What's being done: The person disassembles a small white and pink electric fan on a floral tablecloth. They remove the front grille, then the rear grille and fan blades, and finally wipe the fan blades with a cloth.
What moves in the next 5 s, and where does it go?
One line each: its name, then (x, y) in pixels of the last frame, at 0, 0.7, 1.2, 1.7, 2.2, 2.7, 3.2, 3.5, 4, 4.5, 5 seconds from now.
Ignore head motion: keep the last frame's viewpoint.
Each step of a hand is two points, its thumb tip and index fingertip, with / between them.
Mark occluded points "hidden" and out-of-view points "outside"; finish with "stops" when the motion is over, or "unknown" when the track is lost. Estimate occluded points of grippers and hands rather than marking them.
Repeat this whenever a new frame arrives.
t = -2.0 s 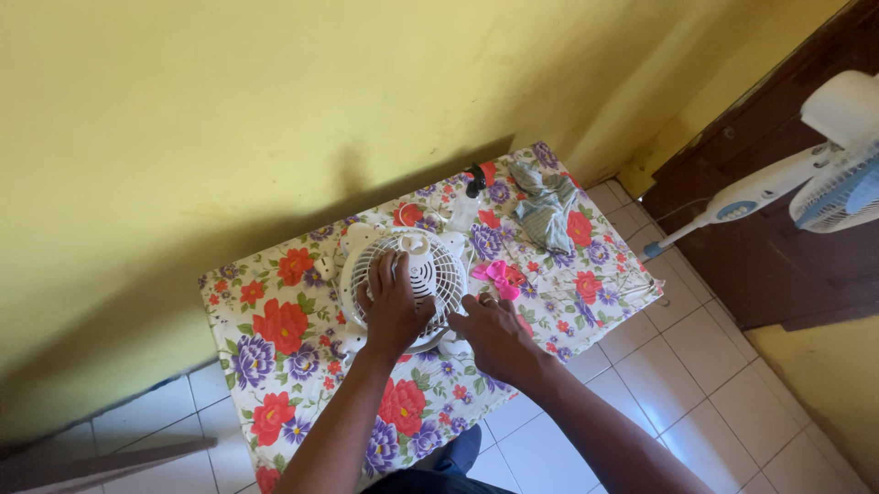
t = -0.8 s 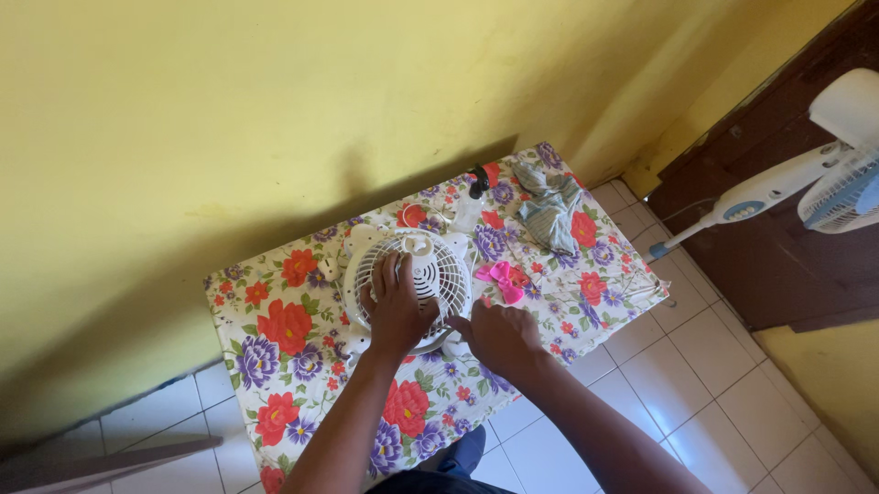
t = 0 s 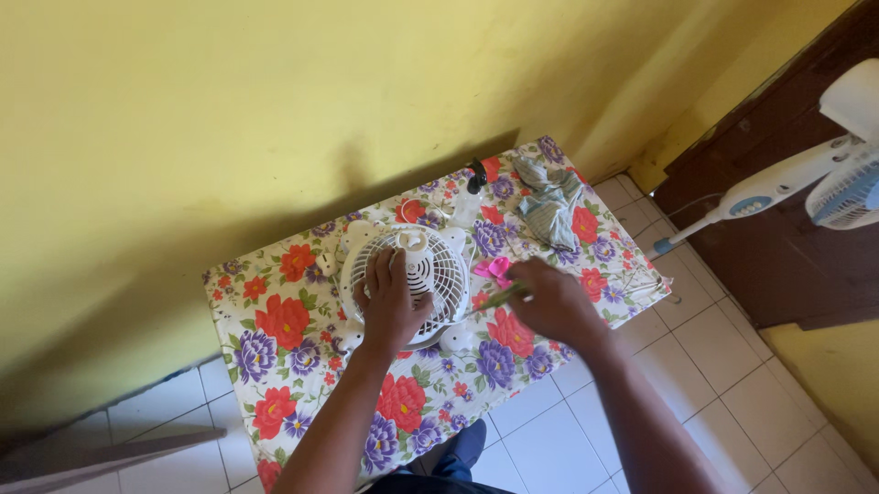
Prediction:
pink and white front grille: (420, 340) (420, 340) (420, 340) (432, 336) (411, 332) (383, 328) (382, 330) (384, 330) (385, 325) (453, 340) (410, 305)
green-handled screwdriver: (497, 299) (547, 279) (539, 287) stops
left hand: (428, 298)/(400, 252) (421, 288)/(403, 254) (425, 294)/(406, 260) (424, 312)/(413, 273) (423, 317)/(418, 288) (451, 352)/(438, 313) (456, 356)/(433, 322) (454, 358)/(432, 321) (455, 362)/(432, 323) (446, 365)/(431, 331) (358, 278)/(346, 276)
right hand: (510, 297)/(508, 280) (548, 298)/(558, 295) (487, 335)/(491, 312) (430, 372)/(449, 341) (429, 358)/(454, 334) (440, 342)/(458, 318) (436, 349)/(454, 331) (433, 353)/(454, 335) (451, 357)/(469, 330) (470, 357)/(472, 329) (486, 267)/(493, 249)

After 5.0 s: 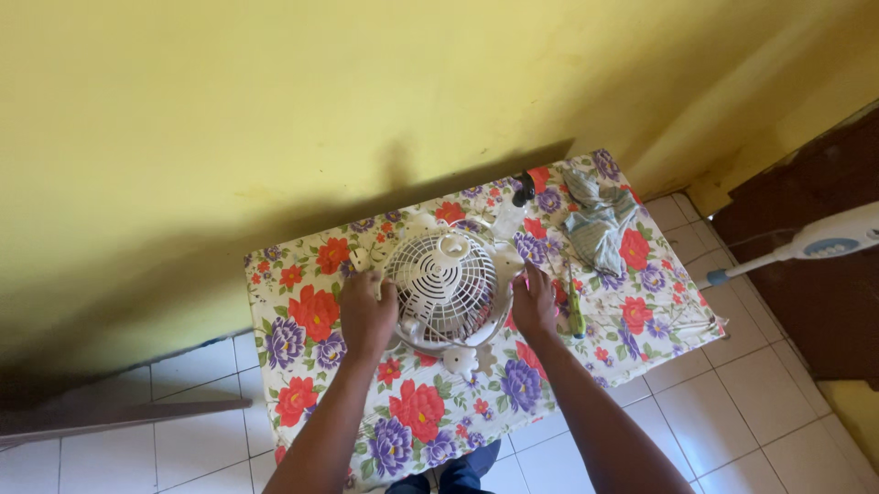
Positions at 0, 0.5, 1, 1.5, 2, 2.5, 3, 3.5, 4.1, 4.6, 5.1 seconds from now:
white fan body with rear grille and blades: (442, 287) (445, 288) (429, 272) (385, 259) (394, 274) (390, 263) (389, 261) (367, 220) (370, 216) (373, 251) (400, 268)
pink and white front grille: (448, 342) (448, 342) (448, 342) (448, 342) (448, 342) (448, 342) (450, 316) (458, 340) (516, 376) (550, 323) (612, 275)
left hand: (388, 279)/(375, 274) (389, 275)/(382, 291) (353, 257)/(360, 278) (266, 263)/(283, 245) (325, 262)/(352, 259) (318, 300)/(331, 280) (324, 303)/(337, 281) (308, 269)/(321, 243) (324, 261)/(331, 241) (331, 289)/(332, 276) (359, 302)/(359, 282)
right hand: (519, 279)/(529, 260) (517, 267)/(520, 266) (514, 243)/(511, 239) (496, 235)/(491, 224) (492, 250)/(491, 221) (516, 284)/(521, 289) (493, 312)/(493, 314) (519, 314)/(512, 313) (564, 333)/(554, 329) (608, 317)/(600, 318) (659, 308)/(654, 314)

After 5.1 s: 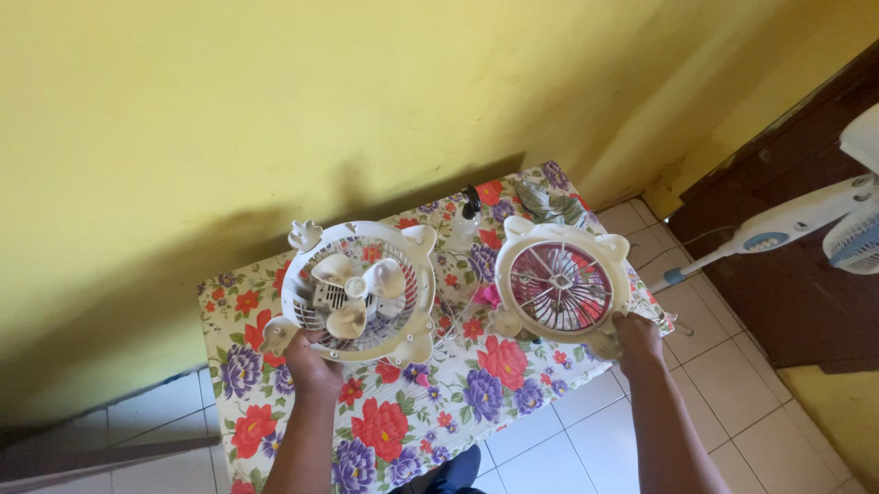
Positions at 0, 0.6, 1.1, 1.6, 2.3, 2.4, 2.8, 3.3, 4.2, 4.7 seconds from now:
white fan body with rear grille and blades: (357, 291) (374, 309) (379, 307) (382, 300) (392, 304) (393, 304) (395, 307) (400, 314) (391, 309) (388, 310)
pink and white front grille: (560, 284) (551, 263) (546, 265) (534, 259) stops
left hand: (316, 327)/(317, 307) (331, 343)/(336, 329) (315, 342)/(320, 332) (304, 304)/(278, 294) (355, 309)/(301, 288) (353, 310)/(297, 288) (354, 311)/(307, 297) (351, 311)/(311, 298) (348, 313)/(308, 300) (326, 297)/(320, 305)
right hand: (613, 312)/(610, 319) (595, 299)/(591, 300) (577, 299)/(589, 308) (403, 292)/(402, 281) (363, 319)/(379, 295) (362, 316)/(380, 296) (353, 322)/(391, 296) (376, 322)/(391, 298) (386, 300)/(380, 289) (375, 305)/(372, 305)

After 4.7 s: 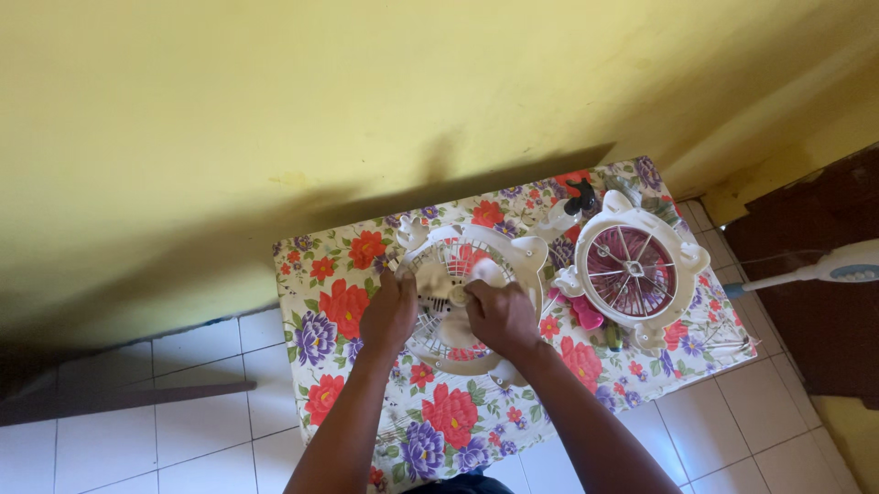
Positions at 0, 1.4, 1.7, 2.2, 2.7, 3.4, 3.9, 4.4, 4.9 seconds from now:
pink and white front grille: (630, 269) (630, 269) (610, 263) (633, 268) (615, 276) (612, 279) (639, 279) stops
striped gray-green cloth: (644, 200) (644, 200) (644, 200) (637, 208) (641, 205) (711, 214) (612, 253) (555, 264) (522, 252)
clear spray bottle with black nozzle: (564, 214) (564, 214) (564, 214) (564, 214) (564, 214) (564, 214) (564, 214) (586, 209) (661, 237)
left hand: (412, 278)/(400, 284) (471, 245)/(462, 225) (562, 227)/(548, 201) (595, 252)/(581, 238) (572, 259)/(564, 245) (576, 259)/(562, 240) (614, 252)/(605, 239) (519, 241)/(532, 234) (489, 218)/(507, 214)
right hand: (468, 296)/(465, 295) (625, 279)/(618, 268) (656, 258)/(659, 252) (652, 227)/(665, 222) (659, 218)/(665, 216) (751, 189)/(726, 185) (653, 214)/(620, 223) (571, 221)/(584, 181) (646, 216)/(644, 199)

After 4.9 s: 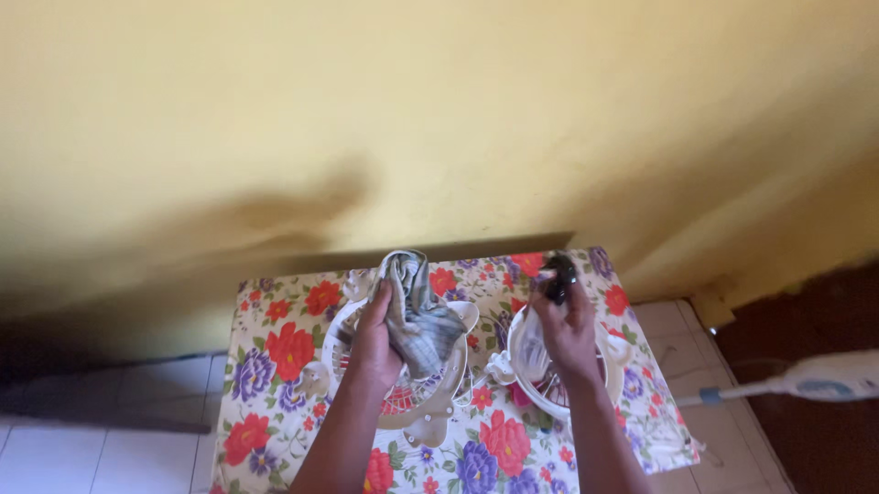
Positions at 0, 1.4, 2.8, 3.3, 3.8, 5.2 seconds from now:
striped gray-green cloth: (416, 316) (466, 314) (427, 271) (409, 279) (412, 299) (438, 340)
clear spray bottle with black nozzle: (545, 316) (506, 426) (517, 287) (513, 287) (495, 285) (495, 285)
left hand: (382, 280)/(408, 278) (444, 287)/(446, 276) (429, 261)/(406, 242) (400, 261)/(388, 254) (380, 263)/(413, 267) (357, 323)/(348, 317)
right hand: (535, 294)/(539, 279) (519, 376)/(490, 381) (511, 265)/(523, 263) (506, 268)/(525, 262) (447, 317)/(472, 286) (432, 354)/(437, 330)

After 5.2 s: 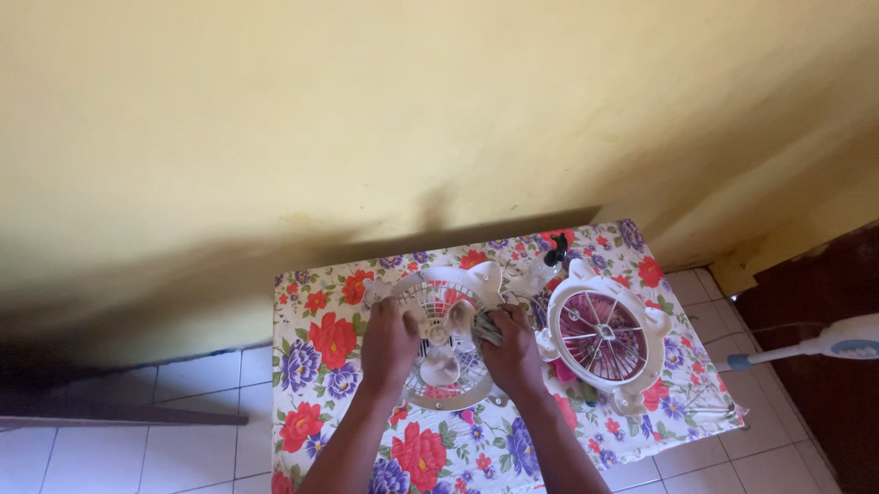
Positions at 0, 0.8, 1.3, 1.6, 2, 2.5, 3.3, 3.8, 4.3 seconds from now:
striped gray-green cloth: (492, 325) (478, 306) (466, 326) (455, 308) (453, 303) (463, 316) (460, 319) (456, 316) (454, 309)
left hand: (406, 313)/(395, 307) (424, 341)/(417, 315) (421, 342)/(432, 323) stops
right hand: (486, 339)/(490, 315) (478, 319)/(479, 293) (459, 327)/(457, 316) (453, 326)/(452, 297) (456, 326)/(448, 304) (469, 332)/(467, 315) (468, 352)/(462, 338) (460, 328)/(459, 312) (467, 330)/(453, 318)

